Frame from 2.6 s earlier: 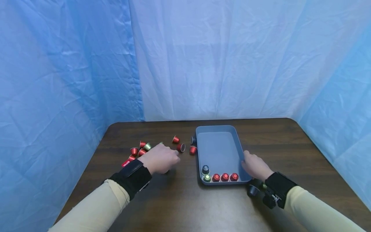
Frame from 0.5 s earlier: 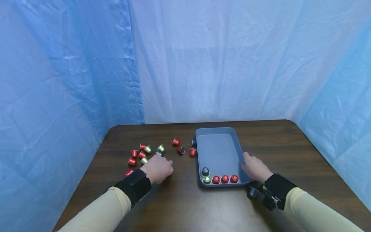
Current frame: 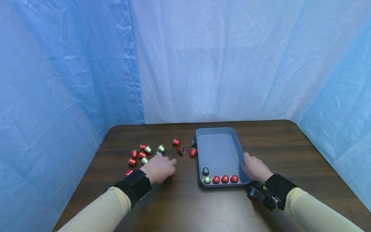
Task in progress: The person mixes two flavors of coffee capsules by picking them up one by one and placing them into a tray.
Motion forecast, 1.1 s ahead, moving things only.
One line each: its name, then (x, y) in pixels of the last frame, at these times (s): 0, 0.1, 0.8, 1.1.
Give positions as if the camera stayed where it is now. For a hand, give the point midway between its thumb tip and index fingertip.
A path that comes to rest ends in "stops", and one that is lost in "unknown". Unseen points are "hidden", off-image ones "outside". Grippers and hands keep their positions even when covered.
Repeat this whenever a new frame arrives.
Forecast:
left hand: (166, 176) (168, 175) (179, 161) unknown

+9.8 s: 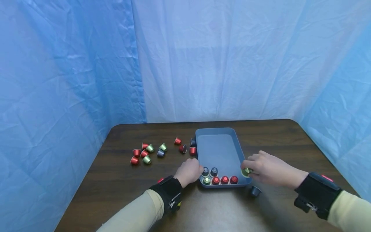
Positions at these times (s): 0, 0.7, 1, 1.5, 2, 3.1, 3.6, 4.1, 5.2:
green coffee capsule: (246, 171) (244, 178) stops
dark blue coffee capsule: (255, 191) (255, 191) (255, 191) (255, 191) (255, 191) (255, 191) (255, 194) (260, 192) (254, 165)
right hand: (242, 173) (240, 181) (239, 180) (237, 180) (238, 174) (250, 194) (251, 196) (254, 193) (244, 169)

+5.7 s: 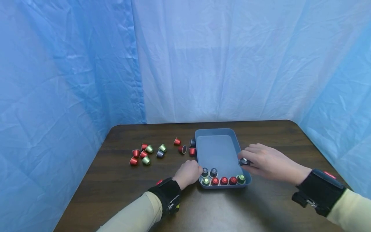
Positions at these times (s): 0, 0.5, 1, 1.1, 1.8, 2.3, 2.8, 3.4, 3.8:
dark blue coffee capsule: (245, 162) (231, 167) (226, 169) (225, 170) (223, 172) stops
right hand: (238, 166) (227, 170) (222, 170) (221, 171) (220, 174) (221, 167) (235, 154) (242, 164) unknown

